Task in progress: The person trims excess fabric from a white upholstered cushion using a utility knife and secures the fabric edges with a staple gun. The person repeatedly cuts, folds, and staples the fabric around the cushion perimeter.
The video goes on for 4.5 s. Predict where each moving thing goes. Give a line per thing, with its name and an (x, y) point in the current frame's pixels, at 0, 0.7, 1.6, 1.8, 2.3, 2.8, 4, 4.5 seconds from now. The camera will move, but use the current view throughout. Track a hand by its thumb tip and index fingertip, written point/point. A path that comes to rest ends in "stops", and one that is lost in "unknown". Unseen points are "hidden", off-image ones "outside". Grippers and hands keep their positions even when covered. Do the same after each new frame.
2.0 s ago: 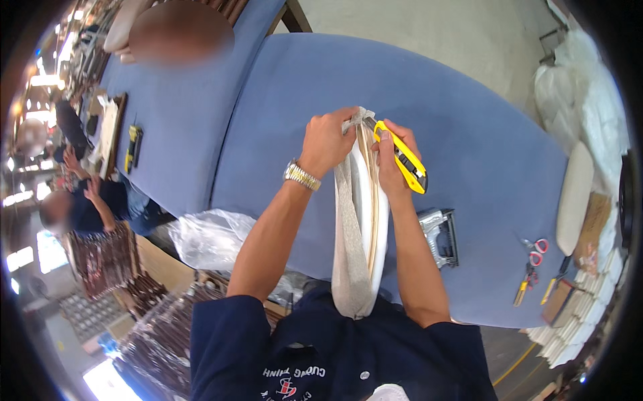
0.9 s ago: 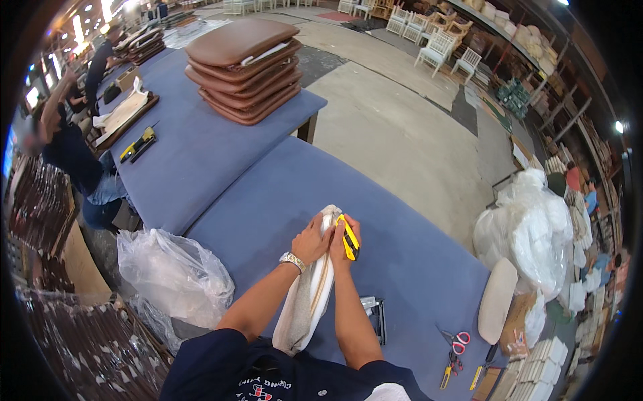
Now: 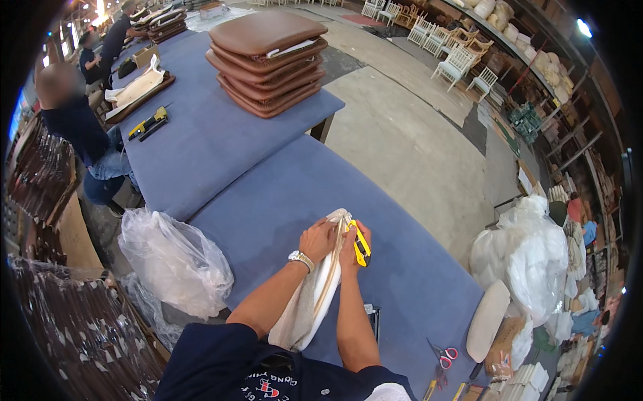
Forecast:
beige fabric-covered cushion: (315, 283) (316, 286) (327, 294) (327, 292) (327, 288) (329, 292) (337, 290) (298, 290)
large yellow utility knife: (360, 243) (363, 242) (375, 246) (379, 242) (348, 209) (343, 211) (376, 206) (352, 235)
left hand: (330, 231)/(334, 226) (336, 225)/(333, 216) (346, 224)/(350, 214) (342, 222)/(348, 214) (340, 222)/(340, 209) (344, 222)/(338, 220) (348, 228)/(345, 223) (314, 232)/(316, 220)
right hand: (353, 228)/(355, 222) (356, 228)/(358, 222) (367, 230)/(370, 226) (372, 224)/(372, 223) (348, 221)/(349, 211) (350, 215)/(350, 213) (361, 215)/(362, 217) (330, 231)/(332, 223)

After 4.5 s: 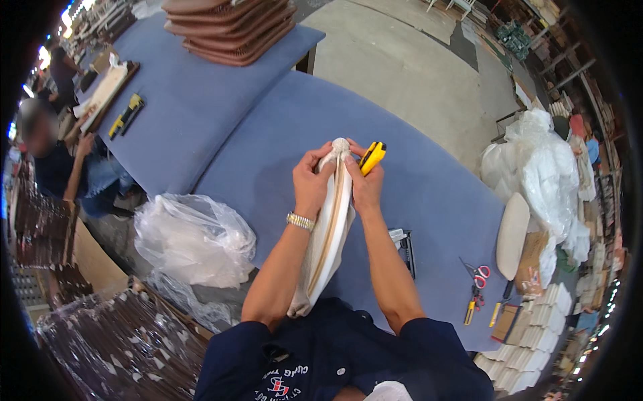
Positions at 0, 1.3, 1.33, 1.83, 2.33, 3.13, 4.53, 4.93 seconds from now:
beige fabric-covered cushion: (328, 229) (347, 246) (347, 246) (355, 242) (349, 249) (343, 255) (288, 275) (288, 255)
large yellow utility knife: (372, 157) (412, 257) (414, 257) (433, 255) (428, 268) (418, 284) (429, 274) (435, 308)
left hand: (330, 163)/(329, 149) (361, 239)/(366, 227) (361, 240)/(366, 227) (380, 257)/(384, 246) (381, 270)/(387, 258) (374, 280)/(379, 270) (263, 210)/(283, 213) (263, 188)/(275, 186)
right hand: (347, 157)/(347, 149) (374, 208)/(374, 204) (373, 208)/(373, 205) (384, 217)/(397, 215) (386, 231)/(403, 225) (375, 239)/(393, 231) (420, 276)/(425, 274) (419, 281)/(427, 276)

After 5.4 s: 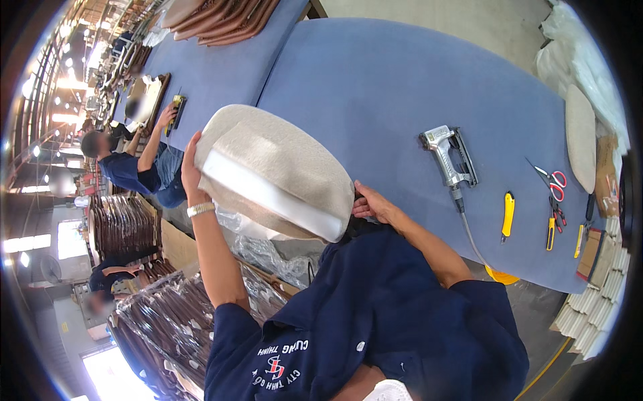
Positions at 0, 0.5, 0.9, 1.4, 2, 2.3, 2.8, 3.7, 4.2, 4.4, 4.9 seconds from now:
beige fabric-covered cushion: (273, 172) (348, 155) (375, 156) (375, 153) (368, 138) (364, 145) (360, 145) (347, 143) (330, 130) (304, 141) (295, 136)
left hand: (192, 144)/(201, 132) (318, 221)/(303, 194) (348, 213)/(335, 192) (349, 214)/(332, 191) (376, 138)/(363, 97) (395, 121)/(387, 81) (414, 59)/(398, 49) (304, 164)/(322, 171) (313, 179)/(319, 179) (313, 198)/(299, 189) (315, 198)/(291, 182)
right hand: (356, 183)/(351, 195) (417, 57)/(399, 61) (421, 88)/(419, 83) (409, 121)/(410, 120) (415, 54)/(401, 60) (414, 65)/(402, 69) (401, 90)/(397, 87) (353, 199)/(365, 180) (328, 175)/(335, 177) (312, 176)/(320, 177) (294, 183)/(303, 176)

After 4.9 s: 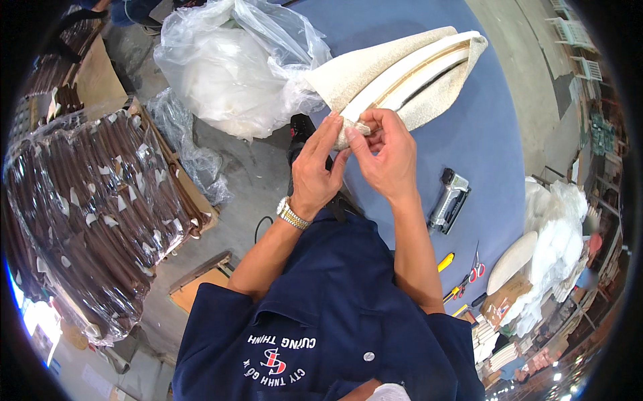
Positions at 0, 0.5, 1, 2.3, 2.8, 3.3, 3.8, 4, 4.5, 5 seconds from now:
beige fabric-covered cushion: (400, 82) (401, 92) (394, 92) (379, 73) (386, 68) (392, 78) (396, 77) (396, 81) stops
silver pneumatic staple gun: (449, 200) (449, 200) (449, 200) (449, 200) (449, 200) (449, 200) (458, 198) (448, 176) (395, 166) (390, 175)
left hand: (344, 152)/(340, 117) (354, 162)/(340, 125) (348, 161)/(343, 128) (343, 142)/(334, 111) (331, 138)/(328, 110) (331, 137)/(332, 112) (336, 135)/(337, 110) (337, 137)/(338, 113) (338, 143)/(341, 116) (339, 148)/(340, 118)
right hand: (352, 127)/(364, 126) (354, 137)/(363, 139) (357, 134)/(367, 141) (345, 118)/(356, 125) (333, 119)/(345, 124) (430, 165)/(436, 155) (449, 198)/(462, 191) (429, 189)/(434, 177) (382, 182)/(383, 156) (381, 182)/(383, 155)

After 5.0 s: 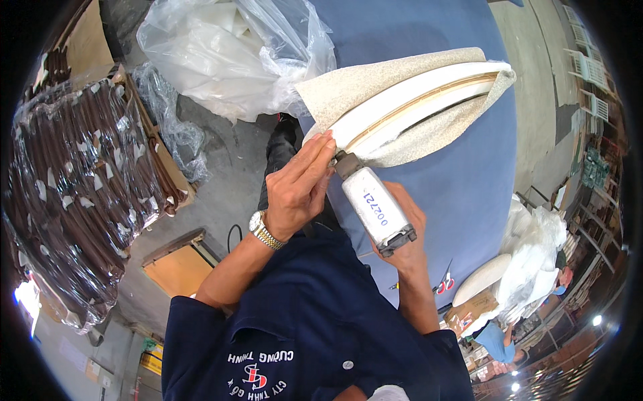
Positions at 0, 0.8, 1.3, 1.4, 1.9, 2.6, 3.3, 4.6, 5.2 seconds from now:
beige fabric-covered cushion: (404, 108) (401, 109) (405, 105) (405, 107) (406, 108) (433, 102) (445, 104) (461, 224) (454, 204)
large yellow utility knife: (402, 284) (402, 284) (402, 284) (402, 284) (402, 284) (402, 284) (417, 273) (521, 252) (536, 227)
silver pneumatic staple gun: (376, 206) (366, 207) (383, 204) (372, 204) (370, 205) (411, 212) (432, 247) stops
left hand: (326, 169)/(333, 140) (317, 172)/(326, 145) (323, 165)/(324, 130) (321, 168)/(324, 129) (318, 175)/(330, 134) (392, 167)/(403, 111) (426, 59)/(452, 58) (474, 198)/(480, 182) (484, 155)/(478, 144)
right hand: (365, 215)/(373, 188) (352, 222)/(364, 185) (362, 214)/(369, 188) (358, 216)/(363, 189) (356, 219)/(364, 188) (411, 242)/(424, 237) (399, 262)/(404, 263) (501, 222)/(506, 211) (511, 195)/(516, 187)

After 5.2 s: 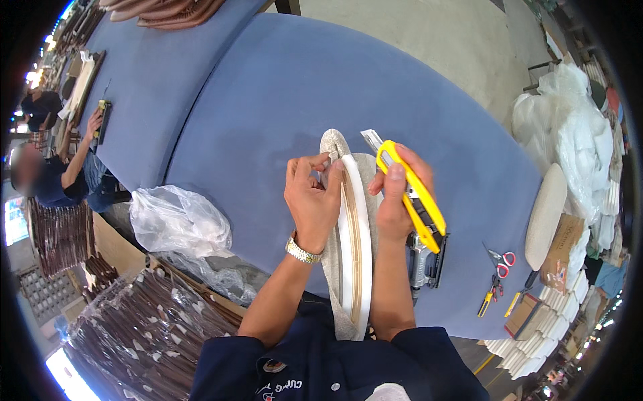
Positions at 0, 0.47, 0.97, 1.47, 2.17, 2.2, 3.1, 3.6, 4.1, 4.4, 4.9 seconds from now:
beige fabric-covered cushion: (350, 236) (351, 235) (352, 234) (352, 235) (349, 242) (349, 242) (344, 236) (343, 238) (348, 233) (348, 233) (328, 234)
large yellow utility knife: (410, 194) (377, 188) (374, 187) (371, 191) (374, 204) (374, 205) (377, 193) (371, 193) (427, 203) (450, 236) (477, 269)
small fabric scrap: hidden hidden hidden hidden hidden hidden hidden hidden (333, 186) (387, 209) hidden
left hand: (338, 162)/(324, 160) (325, 159)/(325, 168) (329, 159)/(328, 167) (327, 158)/(329, 166) (323, 162)/(324, 171) (322, 161)/(324, 171) (321, 161)/(319, 169) (327, 163)/(323, 171) (335, 190)/(330, 195) (381, 216)/(378, 217) (361, 216)/(369, 205)
right hand: (393, 169)/(396, 150) (360, 164)/(360, 150) (356, 164)/(355, 151) (353, 166)/(352, 154) (353, 179)/(352, 167) (353, 179)/(353, 168) (350, 167)/(354, 154) (346, 166)/(348, 155) (415, 179)/(414, 173) (450, 231)/(461, 228) (395, 246)/(395, 240)

